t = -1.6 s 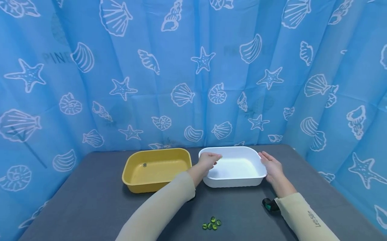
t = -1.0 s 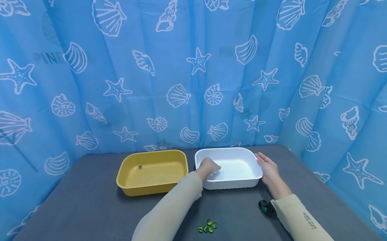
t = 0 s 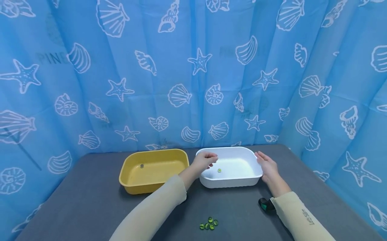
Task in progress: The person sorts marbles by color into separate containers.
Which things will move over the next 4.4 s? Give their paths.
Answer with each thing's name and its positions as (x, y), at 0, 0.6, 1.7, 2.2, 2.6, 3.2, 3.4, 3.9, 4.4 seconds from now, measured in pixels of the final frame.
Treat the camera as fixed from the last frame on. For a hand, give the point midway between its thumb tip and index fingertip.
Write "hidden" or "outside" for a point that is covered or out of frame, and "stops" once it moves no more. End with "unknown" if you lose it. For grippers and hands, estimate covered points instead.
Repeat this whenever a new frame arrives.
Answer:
green glass marble: (202, 227) (202, 227) (202, 227) (202, 225) (203, 220) (208, 182) (211, 174) (214, 159) (214, 153)
left hand: (221, 158) (211, 177) (205, 226) (206, 226) (206, 221) (214, 184) (215, 176) (219, 161) (218, 155)

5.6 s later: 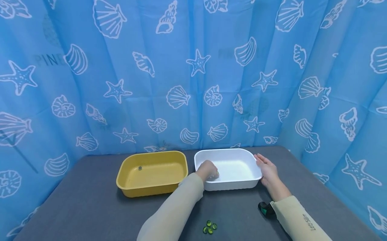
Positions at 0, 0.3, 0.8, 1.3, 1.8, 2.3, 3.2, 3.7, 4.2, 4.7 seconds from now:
green glass marble: (209, 224) (209, 224) (209, 224) (209, 224) (209, 224) (209, 224) (210, 223) (211, 222) (210, 222) (212, 202)

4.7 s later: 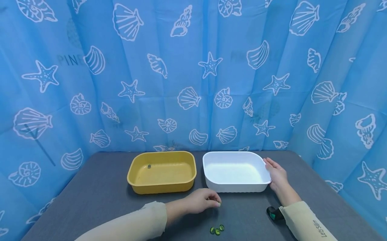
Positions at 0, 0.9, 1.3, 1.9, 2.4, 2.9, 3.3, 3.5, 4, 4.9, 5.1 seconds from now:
green glass marble: (220, 204) (228, 163) (228, 168) (228, 175) (229, 181) hidden hidden hidden hidden hidden hidden
left hand: (224, 205) (232, 164) (232, 167) (232, 176) (231, 165) (227, 162) (222, 180) (218, 191) (214, 226) (217, 230) (217, 230)

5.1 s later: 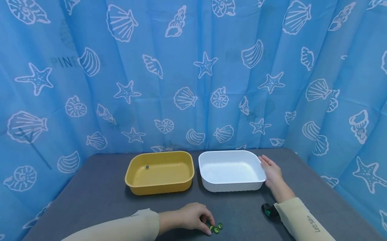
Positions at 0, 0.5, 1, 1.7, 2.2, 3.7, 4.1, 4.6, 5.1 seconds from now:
green glass marble: (212, 228) (212, 229) (209, 216) (214, 175) (219, 161) hidden (230, 179) stops
left hand: (216, 229) (216, 229) (214, 219) (220, 177) (223, 163) (227, 175) (228, 161) (221, 169) (219, 211)

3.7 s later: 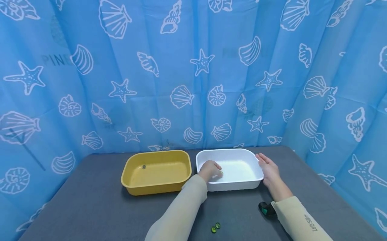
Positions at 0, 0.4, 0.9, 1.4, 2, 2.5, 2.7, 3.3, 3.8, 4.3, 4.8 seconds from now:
green glass marble: (213, 230) (213, 230) (213, 230) (213, 230) (213, 230) (213, 228) (213, 228) (209, 217) (208, 188) (209, 164) (217, 160)
left hand: (225, 173) (226, 160) (218, 168) (216, 211) (217, 228) (217, 230) (217, 231) (214, 220) (214, 191) (215, 166) (222, 161)

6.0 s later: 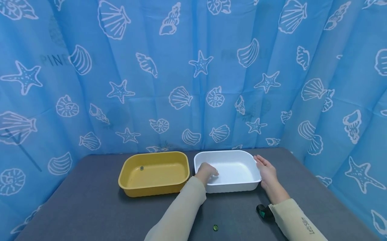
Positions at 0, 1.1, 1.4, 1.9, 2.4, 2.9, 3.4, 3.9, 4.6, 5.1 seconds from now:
green glass marble: (215, 228) (215, 228) (215, 228) (215, 228) (215, 228) (215, 228) (215, 226) (214, 216) (213, 189) (213, 171)
left hand: (219, 174) (221, 163) (218, 174) (217, 202) (220, 222) (222, 226) (221, 228) (220, 219) (219, 192) (219, 173)

